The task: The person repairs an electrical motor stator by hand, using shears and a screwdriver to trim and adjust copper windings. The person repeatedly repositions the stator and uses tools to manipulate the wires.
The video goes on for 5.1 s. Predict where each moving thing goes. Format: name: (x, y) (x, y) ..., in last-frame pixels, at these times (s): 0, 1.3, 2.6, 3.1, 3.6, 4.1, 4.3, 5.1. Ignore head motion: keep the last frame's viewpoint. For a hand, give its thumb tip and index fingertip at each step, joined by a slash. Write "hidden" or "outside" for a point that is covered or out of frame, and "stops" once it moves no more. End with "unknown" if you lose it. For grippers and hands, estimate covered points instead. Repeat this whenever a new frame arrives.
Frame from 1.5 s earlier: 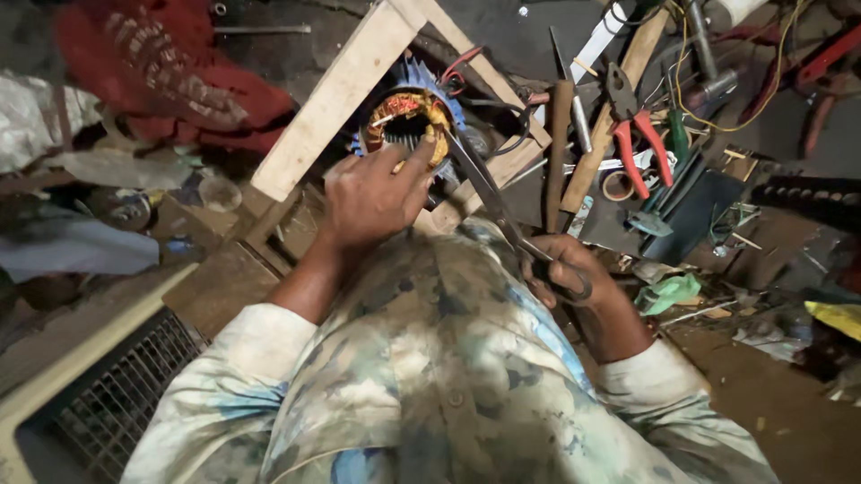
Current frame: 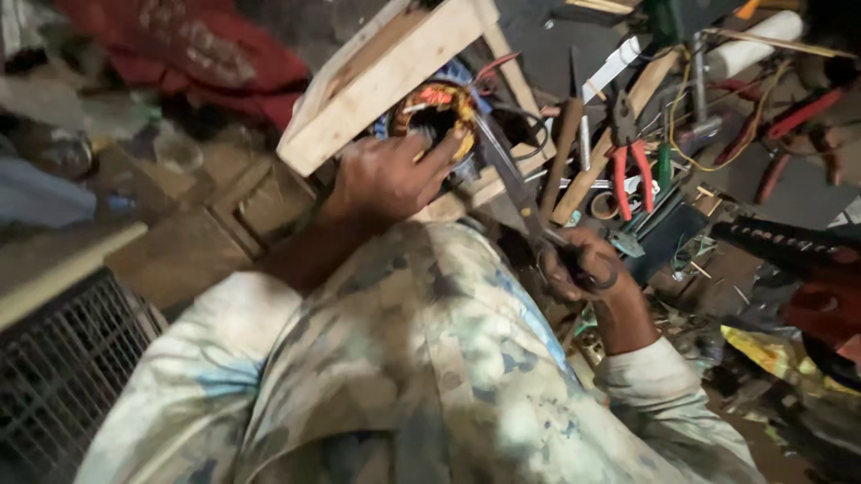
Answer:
large metal shears: (530, 215) (526, 213) (519, 194) (516, 195) (516, 194) (500, 196) stops
right hand: (600, 253)/(553, 274) (593, 249)/(557, 275) (575, 236)/(552, 257) (567, 239)/(543, 254) (576, 228)/(545, 254) (530, 250)/(515, 254) (520, 252)/(512, 253) (529, 246)/(512, 261)

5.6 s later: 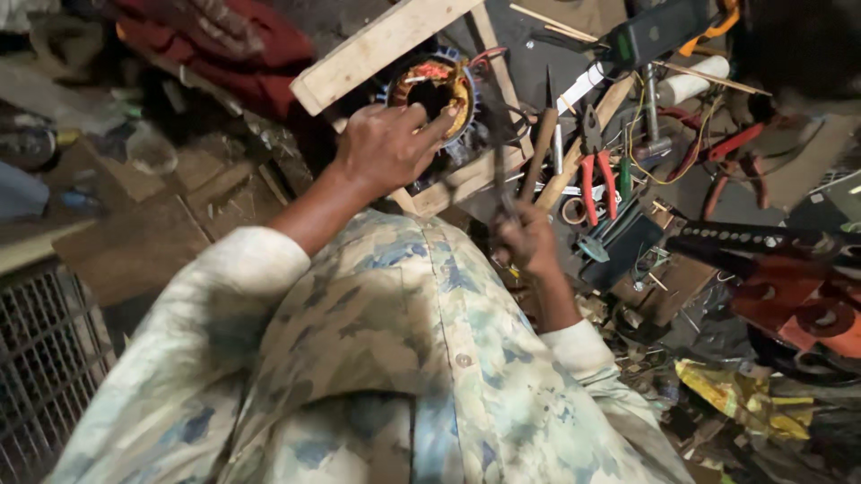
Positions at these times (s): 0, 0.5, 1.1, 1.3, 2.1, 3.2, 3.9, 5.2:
large metal shears: (500, 175) (504, 186) (507, 190) (505, 189) (499, 195) (566, 123) stops
left hand: (435, 146)/(454, 115) (456, 139)/(464, 83) (443, 140)/(443, 103) (444, 143)/(443, 100) (439, 143)/(461, 100) (427, 133)/(462, 98) (431, 129)/(450, 92) (435, 133)/(444, 95)
right hand: (490, 223)/(497, 222) (529, 249)/(509, 252) (533, 251)/(513, 255) (531, 251)/(511, 253) (529, 251)/(506, 255) (554, 170)/(573, 164) (469, 126)/(485, 108) (480, 131)/(490, 134)

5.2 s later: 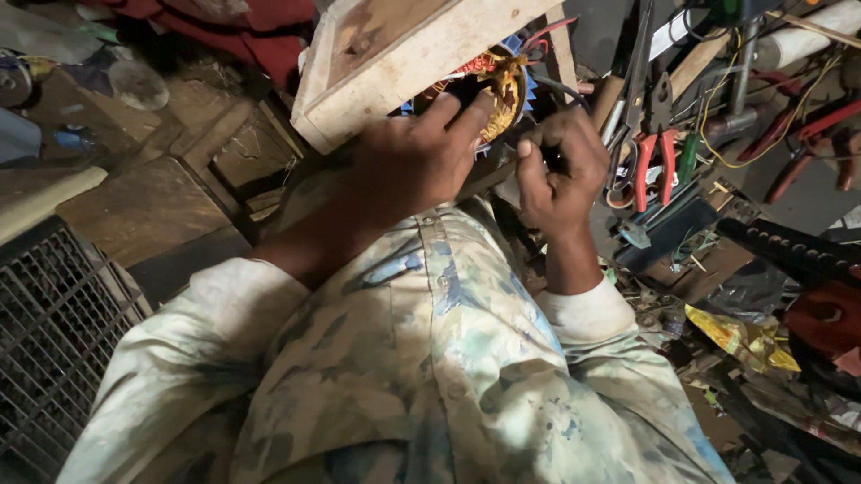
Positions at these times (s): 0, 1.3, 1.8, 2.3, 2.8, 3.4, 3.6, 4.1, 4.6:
blue motor stator with copper windings: (471, 94) (472, 95) (472, 98) (471, 99) (467, 99) (470, 95) (473, 96) (489, 102) (495, 119)
left hand: (474, 143)/(488, 97) (468, 163)/(493, 108) (474, 156)/(493, 99) (476, 155)/(484, 98) (476, 157)/(486, 98) (476, 158)/(483, 96) (474, 157)/(485, 96) (476, 159)/(483, 97) (471, 118)/(482, 87)
right hand: (528, 139)/(540, 145) (518, 170)/(529, 179) (535, 158)/(547, 162) (504, 95)/(542, 85) (526, 78)/(540, 87) (517, 76)/(545, 92) (524, 74)/(542, 88) (523, 97)/(542, 86) (525, 91)/(543, 91)

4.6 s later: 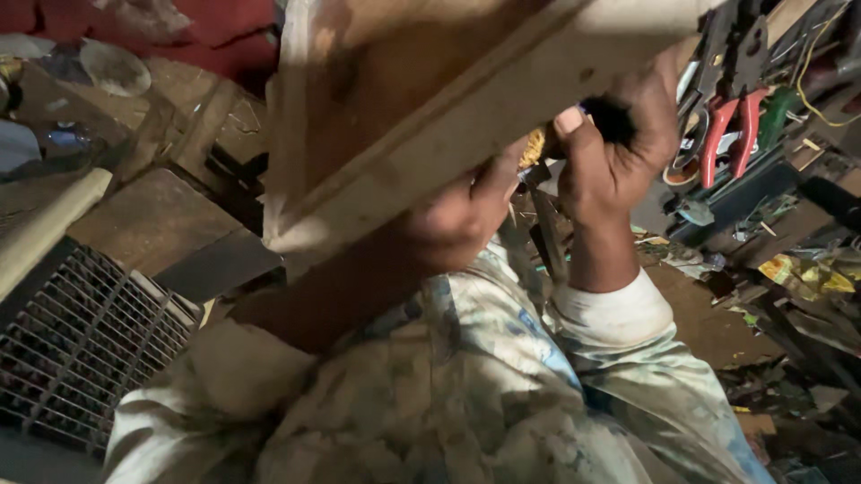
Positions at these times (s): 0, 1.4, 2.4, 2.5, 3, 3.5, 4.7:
blue motor stator with copper windings: (530, 145) (536, 142) (529, 145) (532, 143) (531, 136) (538, 122) (525, 118)
left hand: (497, 148)/(512, 110) (502, 172)/(522, 128) (501, 151)/(511, 116) (497, 158)/(506, 119) (487, 167)/(496, 129) (501, 186)/(503, 131) (480, 198)/(514, 148)
right hand: (570, 103)/(594, 96) (576, 91)/(584, 100) (564, 104)/(584, 68) (562, 97)/(579, 71) (572, 83)/(591, 99) (600, 181)/(607, 179) (542, 132)/(575, 110)

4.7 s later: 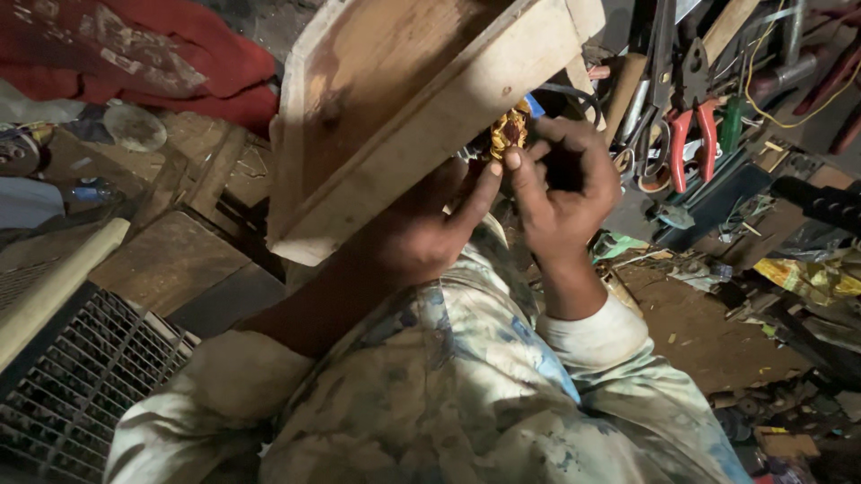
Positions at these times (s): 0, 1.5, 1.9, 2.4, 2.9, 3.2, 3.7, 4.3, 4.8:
blue motor stator with copper windings: (498, 138) (488, 153) (490, 153) (493, 156) (491, 164) (493, 163) (493, 162) (481, 183) (481, 183)
left hand: (465, 210)/(490, 164) (468, 213)/(496, 169) (473, 214)/(496, 172) (476, 203)/(500, 176) (480, 202)/(504, 179) (482, 203)/(504, 176) (472, 242)/(483, 207) (467, 172)/(470, 105) (452, 208)/(458, 142)
right hand: (514, 149)/(541, 129) (514, 146)/(528, 139) (513, 143)/(530, 143) (517, 141)/(550, 152) (516, 144)/(551, 156) (514, 142)/(552, 157) (517, 158)/(536, 130) (543, 190)/(554, 183) (544, 223)/(562, 229)

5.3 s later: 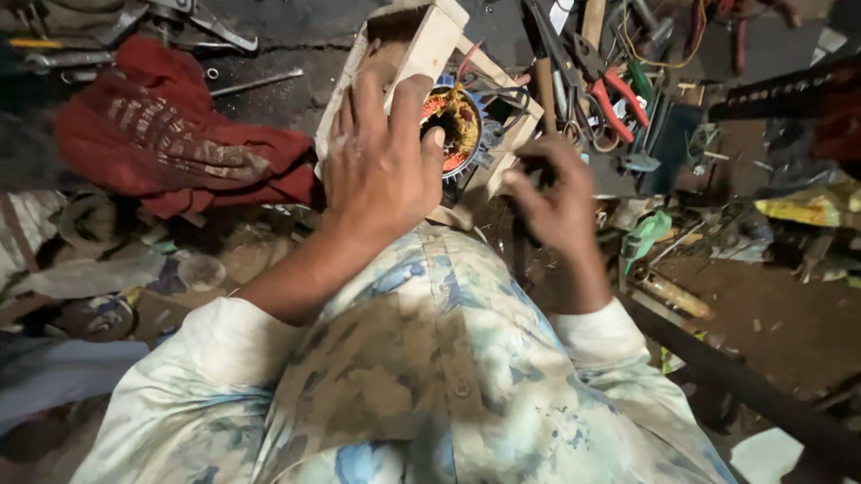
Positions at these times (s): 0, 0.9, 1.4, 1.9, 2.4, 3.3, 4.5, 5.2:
large metal shears: (565, 74) (565, 74) (565, 74) (574, 70) (590, 92) (563, 172) (569, 165) (567, 161)
blue motor stator with copper windings: (448, 129) (448, 129) (448, 129) (442, 119) (447, 113) (464, 112) (464, 114) (452, 120)
left hand: (434, 139)/(420, 78) (438, 154)/(417, 86) (440, 144)/(428, 100) (481, 161)/(464, 111) (472, 145)/(470, 105) (473, 141)/(464, 116) (478, 149)/(461, 128) (478, 154)/(467, 118)
right hand: (503, 173)/(523, 157) (431, 152)/(442, 123) (569, 101)/(576, 93) (573, 109)/(583, 90) (595, 160)/(602, 151) (645, 183)/(610, 219) (659, 167)/(630, 213) (655, 167)/(622, 207)

